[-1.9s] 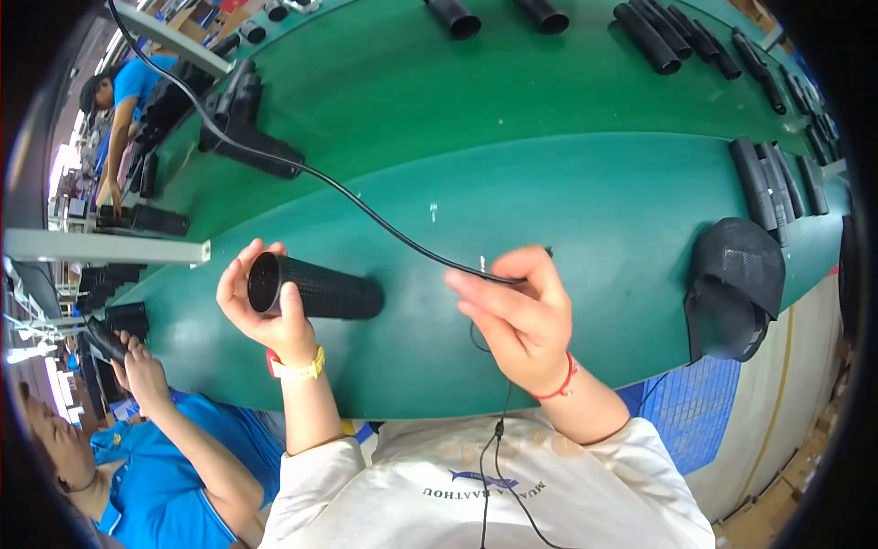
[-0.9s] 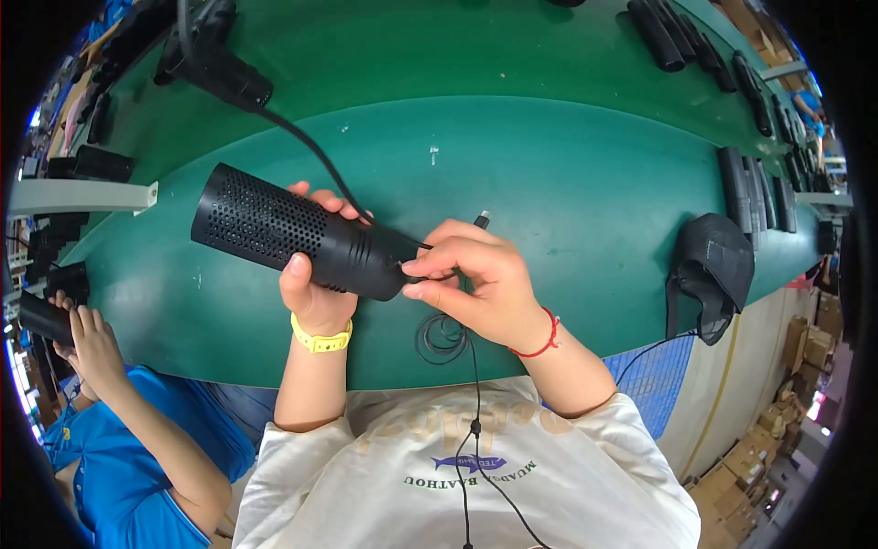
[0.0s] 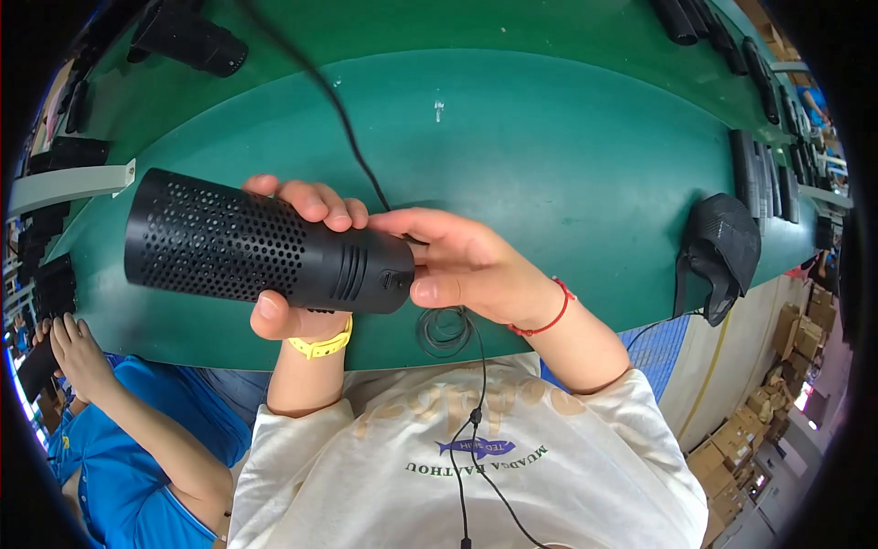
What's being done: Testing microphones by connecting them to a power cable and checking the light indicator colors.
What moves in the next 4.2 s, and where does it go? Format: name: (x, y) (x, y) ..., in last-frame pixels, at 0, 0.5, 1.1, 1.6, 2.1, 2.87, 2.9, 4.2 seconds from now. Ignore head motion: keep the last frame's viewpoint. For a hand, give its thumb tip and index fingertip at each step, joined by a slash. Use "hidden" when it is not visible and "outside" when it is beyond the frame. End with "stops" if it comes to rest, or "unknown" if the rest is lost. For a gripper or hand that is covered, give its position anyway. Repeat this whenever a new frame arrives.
black perforated microphone: (272, 250) (265, 265) (274, 223) (289, 202) (295, 199) (298, 188) (298, 188) (328, 148)
thick black power cable: (333, 99) (359, 134) (509, 102) (522, 115) (541, 137) (586, 145) (580, 142) (356, 41)
left hand: (257, 313)/(256, 169) (250, 328)/(246, 176) (232, 263)/(268, 154) (257, 224)/(292, 145) (265, 221)/(303, 141) (299, 227)/(313, 146) (299, 231)/(311, 147) (332, 207)/(346, 142)
right hand: (413, 297)/(373, 229) (405, 310)/(373, 238) (479, 188)/(471, 167) (462, 213)/(454, 207) (445, 246)/(439, 226) (448, 223)/(451, 217) (447, 225)/(450, 217) (440, 201)/(415, 193)

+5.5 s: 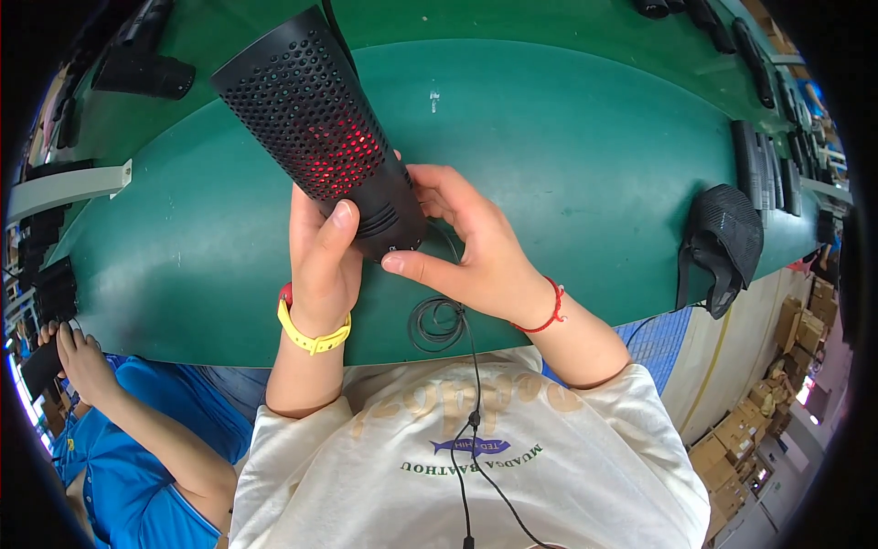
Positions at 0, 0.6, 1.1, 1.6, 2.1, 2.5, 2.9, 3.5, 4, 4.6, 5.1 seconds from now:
black perforated microphone: (327, 140) (328, 139) (327, 139) (326, 140) (330, 138) (331, 138) (331, 139) (294, 149) (296, 159) (296, 159) (302, 166)
thick black power cable: (340, 38) (340, 38) (340, 38) (340, 38) (340, 38) (335, 47) (330, 55) (323, 67) (358, 63) stops
left hand: (342, 203)/(347, 133) (356, 206)/(351, 134) (358, 208)/(352, 136) stops
right hand: (395, 266)/(401, 183) (397, 262)/(401, 175) (393, 263)/(403, 183) (393, 268)/(403, 188) (398, 261)/(404, 178) (398, 261)/(404, 178) (396, 262)/(404, 186) (405, 237)/(410, 190) (420, 215)/(412, 230) (420, 215)/(407, 223) (421, 213)/(404, 212)

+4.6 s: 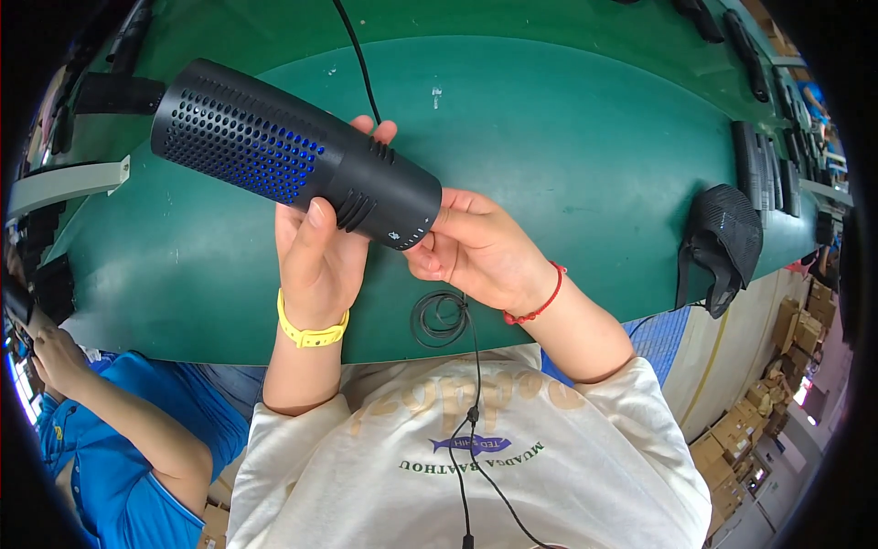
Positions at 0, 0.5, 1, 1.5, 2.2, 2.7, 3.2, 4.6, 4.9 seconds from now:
black perforated microphone: (298, 154) (304, 161) (303, 162) (299, 159) (300, 159) (302, 160) (302, 160) (312, 172) (308, 175)
thick black power cable: (364, 58) (365, 58) (361, 60) (348, 59) (352, 62) (353, 62) (353, 62) (369, 24) outside
right hand: (423, 211)/(410, 219) (424, 209)/(406, 208) (426, 211)/(414, 218) (427, 208)/(410, 199) (423, 209)/(406, 199) (430, 206)/(412, 210) (428, 208)/(417, 210) (425, 233)/(428, 229) (419, 223)/(409, 234)

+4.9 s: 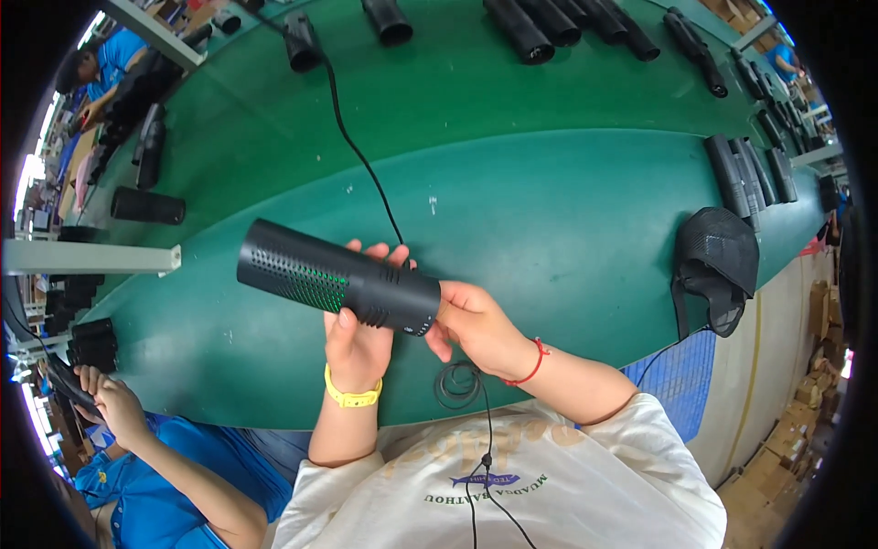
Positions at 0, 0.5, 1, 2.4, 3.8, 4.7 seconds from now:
black perforated microphone: (340, 280) (358, 311) (328, 332) (224, 152) (208, 157) (208, 157)
black perforated microphone: (519, 29) (519, 29) (519, 29) (519, 29) (414, 112) (346, 267)
thick black power cable: (343, 130) (353, 67) (371, 116) (336, 82) (363, 48) (388, 113)
thin black earphone cable with jack plug: (460, 384) (460, 384) (467, 400) (499, 371) (542, 363) (472, 379)
left hand: (344, 311)/(357, 241) (345, 346)/(382, 287) (299, 355)/(343, 301) (241, 143)/(219, 141) (379, 128)/(413, 107) (365, 302)/(367, 225)
right hand: (428, 309)/(422, 319) (457, 251)/(444, 260) (433, 316)/(439, 312) (471, 267)/(464, 274) (490, 276)/(471, 258) (452, 319)/(457, 313)

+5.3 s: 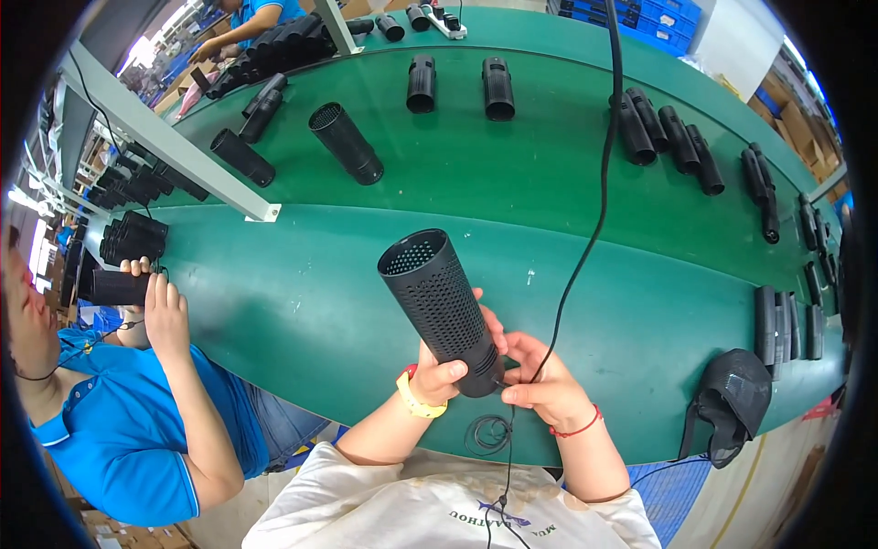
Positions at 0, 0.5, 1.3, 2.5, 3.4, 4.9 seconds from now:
black perforated microphone: (443, 313) (439, 328) (496, 304) (502, 302) (470, 305) (475, 284)
thick black power cable: (604, 192) (587, 212) (563, 253) (638, 298) (588, 285) (470, 215)
left hand: (461, 370)/(475, 287) (456, 392)/(471, 298) (437, 334)/(466, 275) (471, 338)/(491, 289) (473, 359)/(476, 296) (439, 298)/(461, 266)
right hand: (501, 399)/(504, 347) (497, 409)/(500, 357) (564, 325)/(546, 325) (532, 371)/(536, 366) (518, 352)/(526, 334) (501, 350)/(502, 320)

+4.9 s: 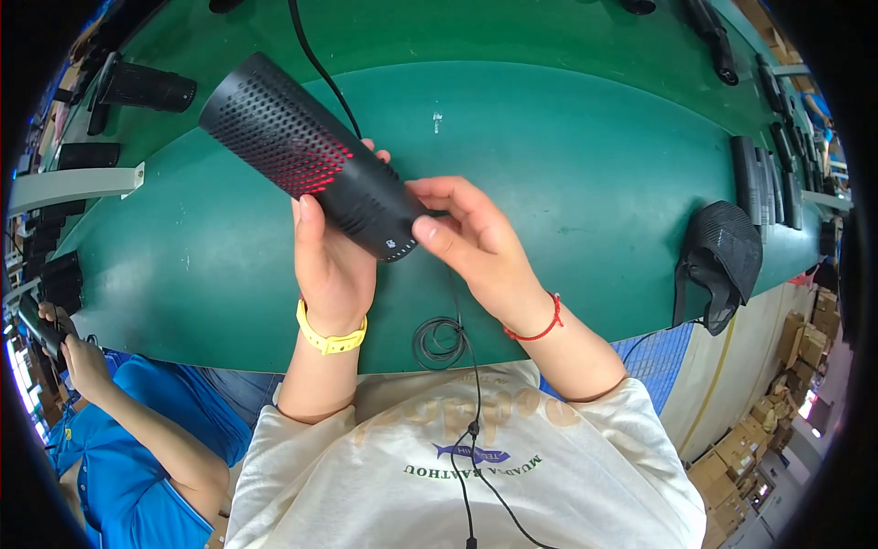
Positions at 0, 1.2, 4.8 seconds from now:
black perforated microphone: (316, 158) (334, 155) (338, 156)
thick black power cable: (318, 66) (328, 46) (342, 48)
left hand: (303, 194)/(331, 138) (324, 204)/(346, 143) (327, 200)/(354, 142)
right hand: (419, 235)/(411, 193) (403, 269)/(407, 189) unknown

